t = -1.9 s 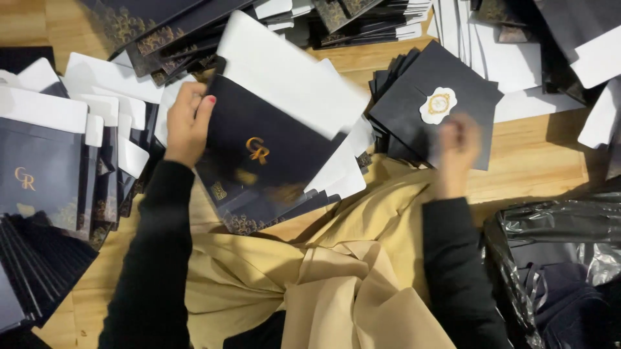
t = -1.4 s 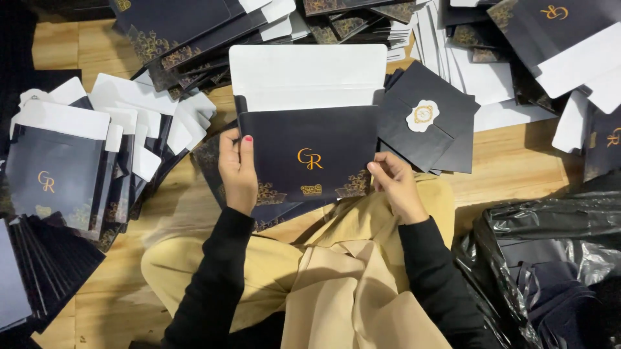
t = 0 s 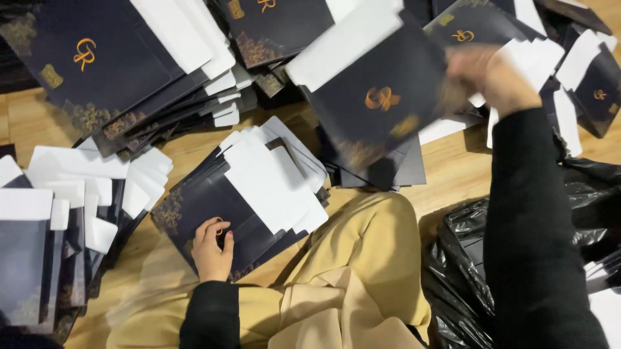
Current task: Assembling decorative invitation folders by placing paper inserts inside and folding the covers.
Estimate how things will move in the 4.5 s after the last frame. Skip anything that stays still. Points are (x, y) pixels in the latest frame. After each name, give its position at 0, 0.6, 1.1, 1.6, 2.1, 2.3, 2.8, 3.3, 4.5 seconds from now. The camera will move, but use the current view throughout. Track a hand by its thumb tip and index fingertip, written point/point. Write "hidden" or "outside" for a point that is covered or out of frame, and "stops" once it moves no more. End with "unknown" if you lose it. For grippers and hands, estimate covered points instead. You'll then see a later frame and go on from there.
navy GR envelope with white flap: (374, 85) (312, 126) (603, 120) (525, 130) (525, 130) (525, 130) (525, 130) hidden hidden
dark invitation card with white seal: (400, 165) (400, 165) (400, 165) (400, 165) (369, 137) (368, 136) (376, 134) (380, 134) (376, 145)
left hand: (227, 234)/(228, 226) (233, 236)/(230, 229) (231, 238)/(229, 226) (231, 239)/(230, 225) (210, 220)/(195, 199) (282, 193)/(275, 171) (335, 163)/(324, 151) (207, 195)/(193, 177) (174, 223)/(156, 208)
right hand: (457, 66)/(449, 63) (369, 104)/(377, 97) outside (471, 142)/(467, 140) (388, 145)/(413, 144) (390, 145)/(412, 144) (402, 139)/(412, 146) (409, 145)/(422, 140) (444, 131)/(427, 136)

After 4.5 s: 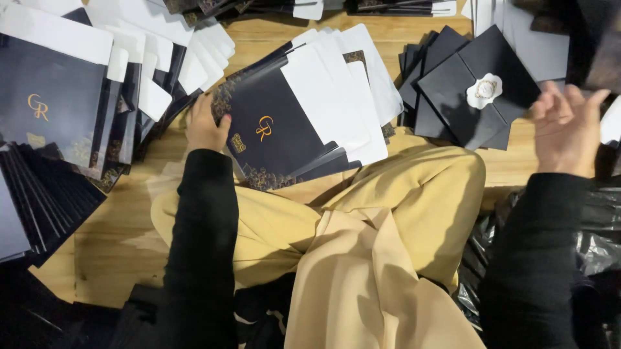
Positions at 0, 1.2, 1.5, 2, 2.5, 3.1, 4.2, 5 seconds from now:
navy GR envelope with white flap: (283, 118) (322, 138) (360, 112) (350, 123) (372, 129) (342, 129) (455, 50) hidden
navy GR envelope with white flap: hidden hidden hidden hidden hidden hidden (336, 124) (380, 120)
left hand: (226, 115)/(211, 94) (255, 112)/(246, 111) (243, 103)/(238, 95) (241, 115)/(236, 109) (257, 112)/(259, 108) (269, 127)/(270, 124) (249, 122)/(256, 109) (279, 120)/(273, 97)
right hand: (594, 90)/(561, 93) (329, 181)/(333, 179) (375, 165)/(376, 172) (365, 165)/(369, 171) (395, 151)/(417, 153) (367, 153)/(376, 144) (479, 128)/(477, 125) (416, 136)/(434, 132)

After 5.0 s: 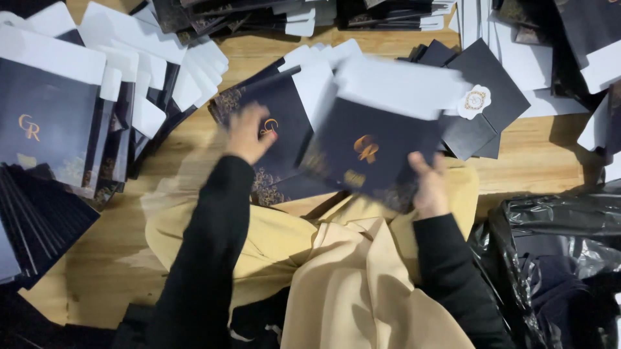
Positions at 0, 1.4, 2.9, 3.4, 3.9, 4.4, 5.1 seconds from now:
navy GR envelope with white flap: (374, 134) (415, 118) (551, 125) (523, 99) (350, 104) (383, 112) (378, 114)
bunch of navy envelopes: hidden (384, 113) (536, 126) (501, 104) (340, 108) (372, 114) (354, 121)
navy GR envelope with white flap: hidden (303, 148) (308, 128) (281, 82) hidden hidden hidden
left hand: (274, 134)/(268, 112) (255, 113)/(268, 108) (310, 118)/(308, 76) (341, 91)/(347, 97) (236, 111)/(234, 114) (254, 115)/(237, 95) (252, 88)/(258, 93)
right hand: (409, 147)/(427, 143) (454, 153)/(457, 148) (559, 170)/(545, 161) (552, 143)/(549, 135) (388, 112)/(396, 110) (409, 119)/(439, 126) (406, 133)/(398, 135)

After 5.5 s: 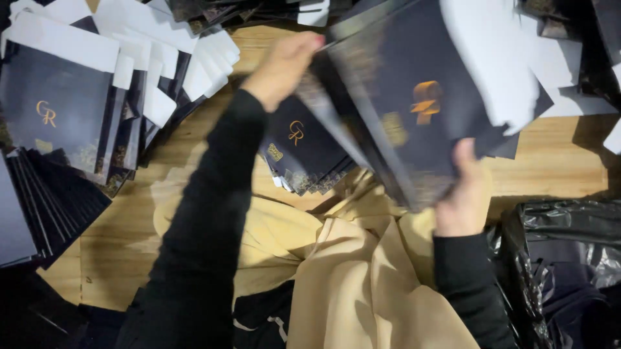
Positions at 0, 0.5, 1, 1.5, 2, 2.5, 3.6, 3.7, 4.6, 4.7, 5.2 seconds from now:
dark invitation card with white seal: (493, 66) (493, 66) (501, 94) (519, 80) (427, 90) (497, 210) (495, 246) (494, 247) (542, 258) (589, 270) (556, 267)
navy GR envelope with white flap: (441, 97) (312, 136) (313, 133) (314, 135) (300, 137) (352, 212) (365, 218) (365, 220) (337, 214) (336, 213) (337, 219)
bunch of navy envelopes: (412, 107) (330, 110) stops
left hand: (313, 43)/(322, 49) (283, 119)/(280, 91) (379, 142)/(391, 118) (307, 178)/(342, 131) (346, 151)/(339, 148) (389, 218)/(388, 214) (406, 227)/(404, 209) (409, 218)/(405, 201) (390, 174)/(403, 165) (392, 172)/(407, 159) (395, 172)/(404, 163)
right hand: (461, 140)/(445, 128) (397, 157)/(395, 154) (516, 104)/(535, 118) (539, 119)/(541, 116) (463, 88)/(482, 56) (531, 187)/(546, 154) (520, 236)/(541, 216) (523, 238)/(543, 217) (490, 216)/(524, 197) (463, 198)/(479, 173) (424, 179)/(425, 166)

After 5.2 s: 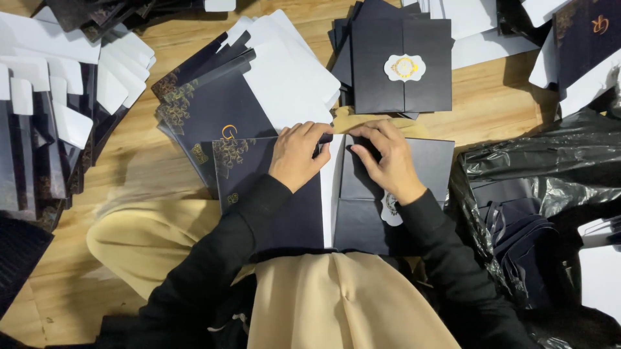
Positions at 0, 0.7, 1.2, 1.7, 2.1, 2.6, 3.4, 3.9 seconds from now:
dark invitation card with white seal: (394, 202) (388, 197) (382, 195) (350, 187) (338, 169) (319, 185) (302, 186) (293, 195)
navy GR envelope with white flap: (279, 202) (280, 200) (278, 193) (243, 197) (219, 202) (244, 211) (237, 232) (240, 230)
left hand: (326, 143)/(332, 132) (329, 144)/(337, 127) (333, 143)/(344, 128) (192, 157)/(167, 142) (140, 171)/(162, 172) (169, 195)/(199, 193) (270, 188)/(279, 177) (280, 190)/(277, 182)
right hand: (351, 144)/(350, 131) (338, 148)/(343, 131) (401, 186)/(437, 159) (389, 168)/(409, 143) (378, 140)/(395, 110) (355, 149)/(371, 114) (328, 145)/(333, 117) (315, 165)/(322, 151)

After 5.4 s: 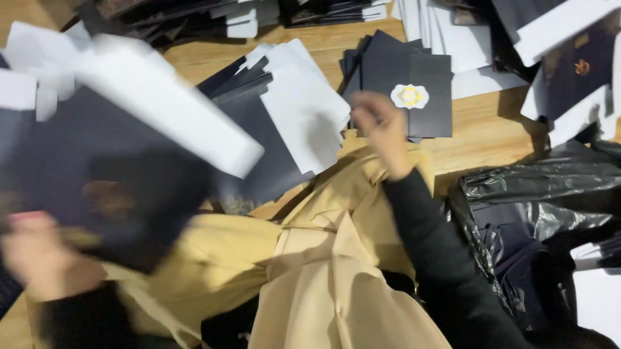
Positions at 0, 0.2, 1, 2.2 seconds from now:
dark invitation card with white seal: (408, 95) (408, 95) (419, 95) (415, 200)
navy GR envelope with white flap: (121, 174) (105, 172) (32, 163) (32, 163)
navy GR envelope with white flap: (267, 145) (267, 145) (263, 138) (316, 208)
right hand: (359, 112)/(358, 104) (424, 105)/(444, 111) (451, 130)/(443, 135) (456, 179)/(467, 154)

